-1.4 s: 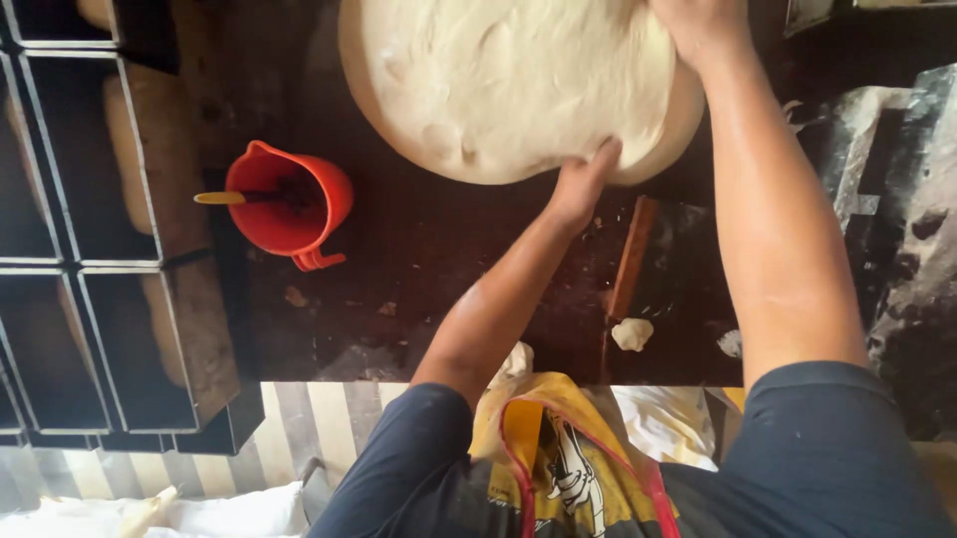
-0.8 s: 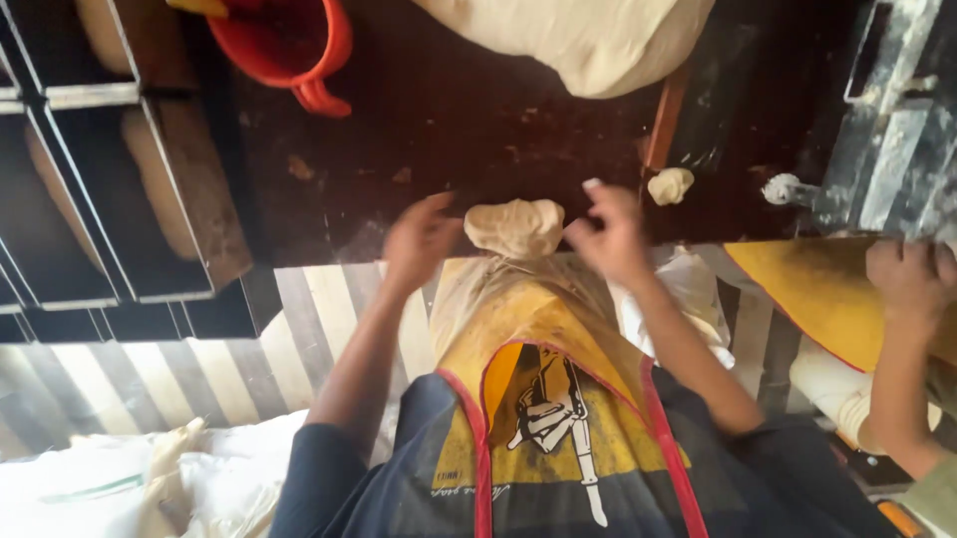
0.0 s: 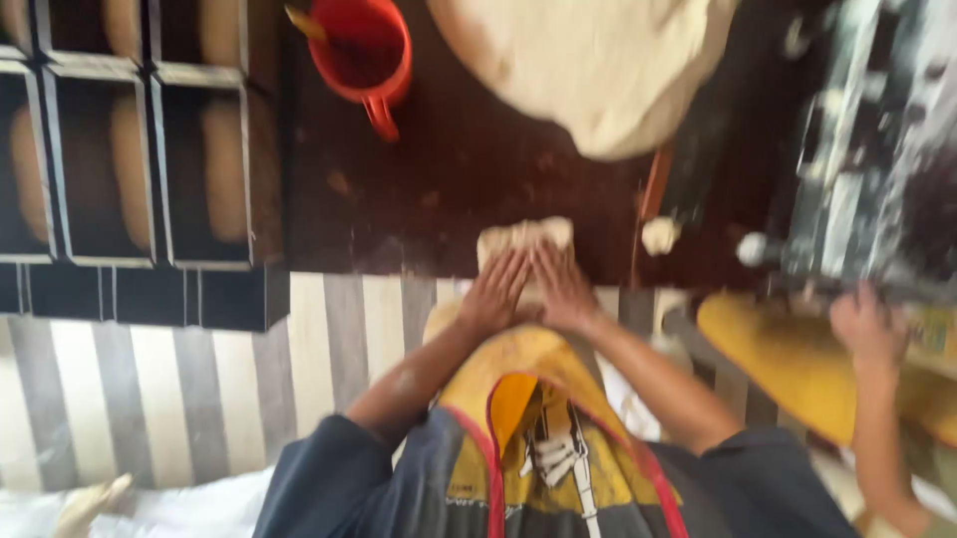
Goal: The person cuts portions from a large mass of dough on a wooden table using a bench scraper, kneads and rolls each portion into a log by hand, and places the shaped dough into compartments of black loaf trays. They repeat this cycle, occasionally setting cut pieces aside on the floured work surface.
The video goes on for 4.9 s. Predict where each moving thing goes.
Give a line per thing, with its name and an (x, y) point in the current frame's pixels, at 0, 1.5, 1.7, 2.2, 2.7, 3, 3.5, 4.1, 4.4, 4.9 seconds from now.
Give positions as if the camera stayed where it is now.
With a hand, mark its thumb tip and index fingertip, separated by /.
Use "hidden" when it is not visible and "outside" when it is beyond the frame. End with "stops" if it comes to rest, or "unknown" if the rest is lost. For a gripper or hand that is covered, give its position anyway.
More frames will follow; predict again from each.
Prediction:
dough portion: (525, 244) (537, 251) (529, 246) (530, 246) (526, 252) (519, 261) (522, 220) (536, 272) (518, 286) (510, 255)
left hand: (537, 310)/(525, 258) (523, 253)/(527, 238) (519, 279)/(524, 267) (522, 216)/(523, 206) (532, 215)/(523, 186) (526, 273)/(514, 240) (523, 200)/(502, 174) (484, 278)/(485, 257) (525, 307)/(529, 281) (517, 247)/(500, 213)
right hand: (516, 309)/(530, 249) (541, 249)/(540, 230) (546, 282)/(544, 271) (548, 234)/(551, 225) (542, 210)/(548, 185) (539, 272)/(536, 255) (539, 212)/(544, 183) (585, 274)/(585, 261) (548, 298)/(547, 278) (538, 245)/(541, 223)

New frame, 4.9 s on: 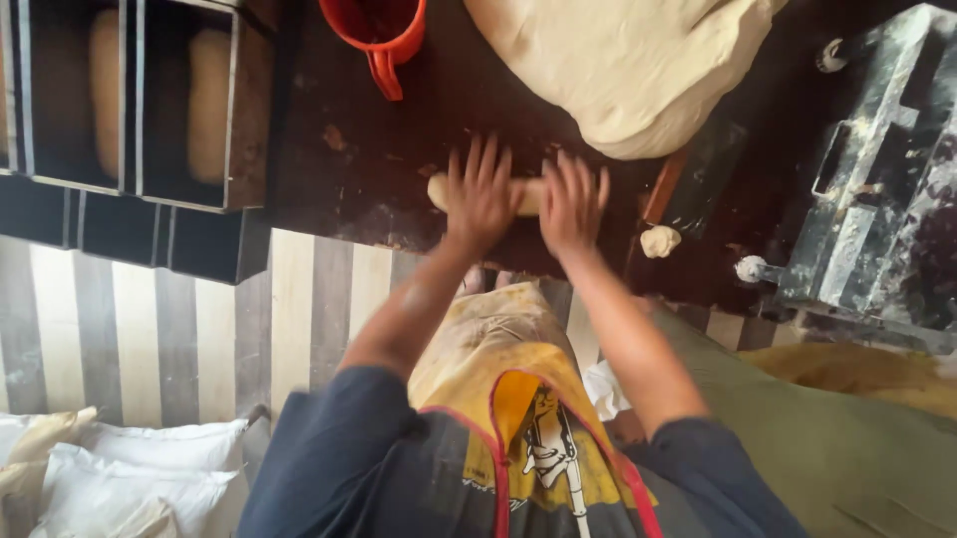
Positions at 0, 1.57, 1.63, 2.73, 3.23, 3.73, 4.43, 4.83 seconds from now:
bench scraper with wooden handle: (691, 179) (691, 179) (691, 179) (691, 179) (696, 184) (648, 225) (751, 181) (646, 135)
small dough ball: (659, 241) (659, 241) (659, 241) (808, 376) (839, 401) (830, 358) (789, 325) hidden
dough portion: hidden hidden hidden hidden hidden hidden (671, 220) (663, 188)
right hand: (543, 187)/(549, 162) (574, 266)/(576, 261) (571, 268)/(573, 263) (683, 283)/(722, 285) (674, 295)/(703, 290) (715, 265)/(726, 248) (648, 242)/(677, 232) (639, 227)/(730, 191)

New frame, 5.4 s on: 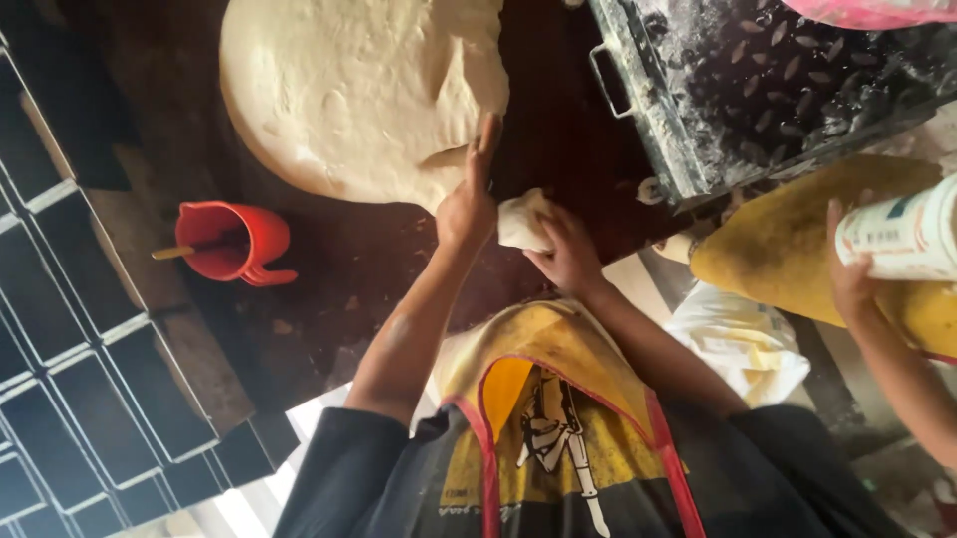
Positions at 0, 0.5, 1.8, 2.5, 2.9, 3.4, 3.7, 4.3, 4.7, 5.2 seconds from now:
bench scraper with wooden handle: (481, 157) (495, 221) (538, 202) (425, 288) (415, 279) (445, 261) (447, 248) (441, 254) (447, 243) (713, 121)
dough portion: (523, 221) (531, 240) (517, 191) (583, 191) (537, 206) (666, 209) (816, 79) stops
left hand: (485, 187)/(477, 137) (473, 260)/(464, 216) (518, 236)/(522, 185) (432, 310)/(405, 283) (418, 299)/(393, 272) (435, 288)/(417, 256) (434, 279)/(414, 244) (431, 278)/(420, 258) (435, 265)/(421, 242) (671, 155)/(755, 69)
right hand: (526, 253)/(539, 215) (530, 277)/(523, 242) (535, 221)/(545, 193) (545, 199)/(546, 162) (525, 203)/(551, 164) (641, 215)/(688, 184) (707, 161)/(775, 137) (482, 194)/(490, 171) (516, 219)/(528, 196) (719, 149)/(746, 124)

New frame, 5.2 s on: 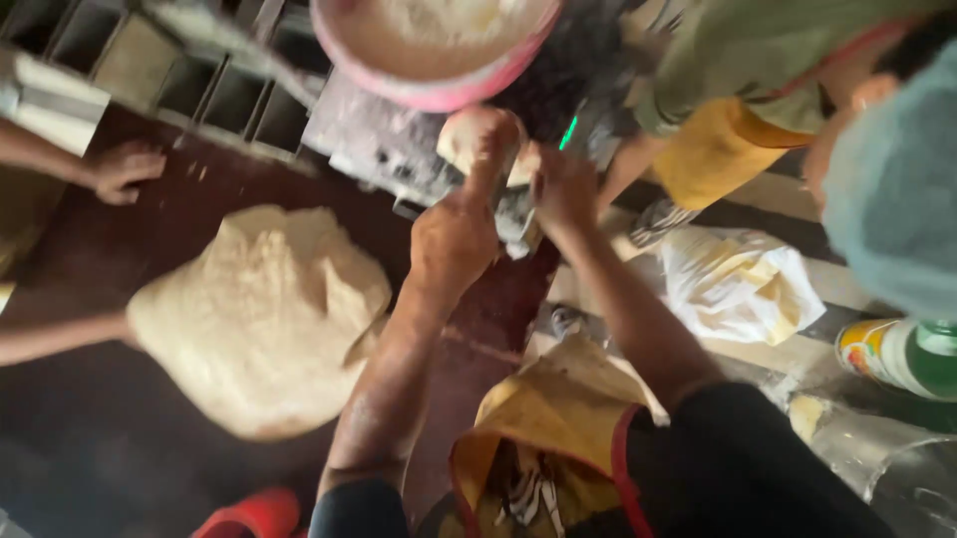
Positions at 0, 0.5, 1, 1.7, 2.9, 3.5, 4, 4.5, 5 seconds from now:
bench scraper with wooden handle: (487, 172) (488, 194) (412, 403) (434, 339) (421, 403) (430, 400) (430, 400) (430, 399) (385, 407)
dough portion: (478, 142) (478, 142) (478, 142) (494, 100) (494, 115) (507, 100) (477, 150) (55, 183) hidden
small dough bit: (526, 161) (574, 195) (444, 295) (441, 274) (437, 285) (405, 268) stops
left hand: (483, 209)/(475, 134) (473, 224)/(455, 168) (415, 416)/(363, 397) (434, 363)/(394, 325) (424, 428)/(389, 387) (425, 431)/(399, 385) (434, 431)/(407, 389) (437, 432)/(406, 392) (402, 438)/(381, 426)
right hand: (535, 169)/(534, 144) (584, 210)/(579, 186) (456, 340)/(449, 299) (536, 136)/(537, 120) (436, 346)/(436, 293) (476, 148)/(498, 101) (480, 145)/(470, 130) (121, 199)/(64, 165) (361, 268)/(358, 256)

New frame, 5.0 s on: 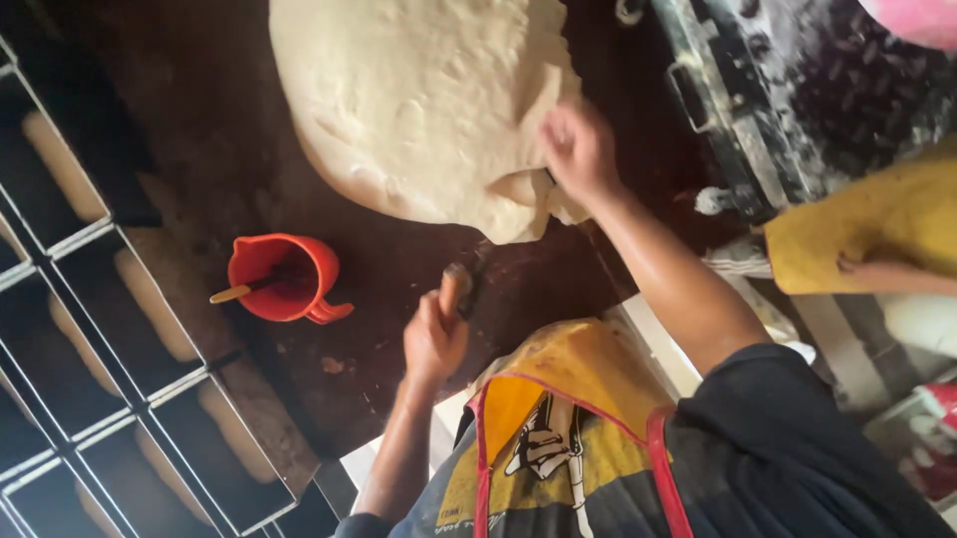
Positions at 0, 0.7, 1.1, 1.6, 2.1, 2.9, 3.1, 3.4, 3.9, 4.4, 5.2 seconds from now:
bench scraper with wooden handle: (462, 284) (555, 187) (526, 238) (643, 174) (550, 255) (483, 258) (516, 233) (519, 211) (502, 250) (525, 188) (532, 238)
dough portion: hidden hidden (613, 243) (609, 232) (755, 52) (709, 58) (709, 58) (709, 58) (709, 58) (709, 58) (660, 46)
dough scrap: hidden hidden hidden hidden (548, 192) (535, 196) (584, 179) (584, 179) (584, 179) (506, 175) (501, 219)
left hand: (459, 320)/(449, 297) (534, 217)/(534, 196) (506, 255)/(514, 234) (614, 207)/(614, 186) (519, 263)/(532, 242) (480, 285)/(475, 259) (512, 256)/(492, 223) (521, 232)/(497, 203) (504, 265)/(482, 240) (531, 211)/(503, 163) (529, 271)/(506, 232)
right hand: (533, 142)/(538, 128) (528, 242)/(523, 232) (616, 271)/(629, 254) (612, 242)/(629, 216) (716, 139)/(789, 77) (541, 197)/(540, 191) (585, 210)/(589, 181) (664, 176)/(668, 160) (704, 105)/(719, 81) (546, 182)/(540, 177) (657, 76)/(660, 43)

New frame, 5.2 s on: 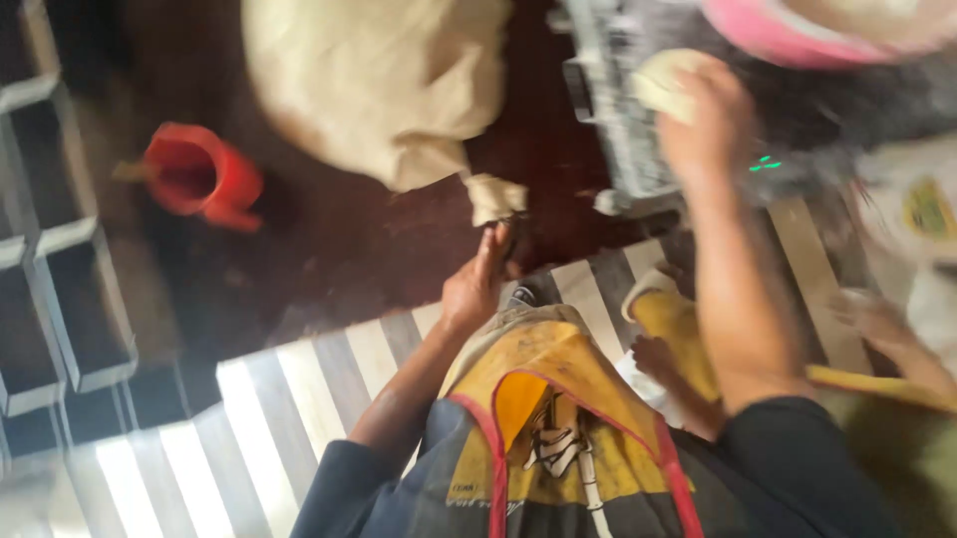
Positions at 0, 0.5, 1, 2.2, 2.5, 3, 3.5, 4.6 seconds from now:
bench scraper with wooden handle: (505, 242) (230, 332) (308, 233) (330, 167) (324, 165) (337, 207) (274, 195) (651, 166)
dough portion: (670, 84) (326, 271) (294, 259) stops
dough portion: hidden hidden (365, 195) (347, 198) (362, 191) (607, 125) (592, 141) (592, 141)
left hand: (496, 274)/(481, 230) (261, 345)/(179, 353) (285, 250)/(288, 227) (298, 199)/(314, 181) (299, 197)/(320, 171) (304, 216)/(317, 198) (293, 232)/(229, 207) (594, 194)/(670, 125)
right hand: (659, 112)/(671, 81) (373, 312)/(348, 277) (339, 224)/(331, 199) (365, 218)/(357, 184) (400, 229)/(418, 188) (596, 175)/(627, 155) (539, 264)/(538, 254) (557, 297)/(552, 251)

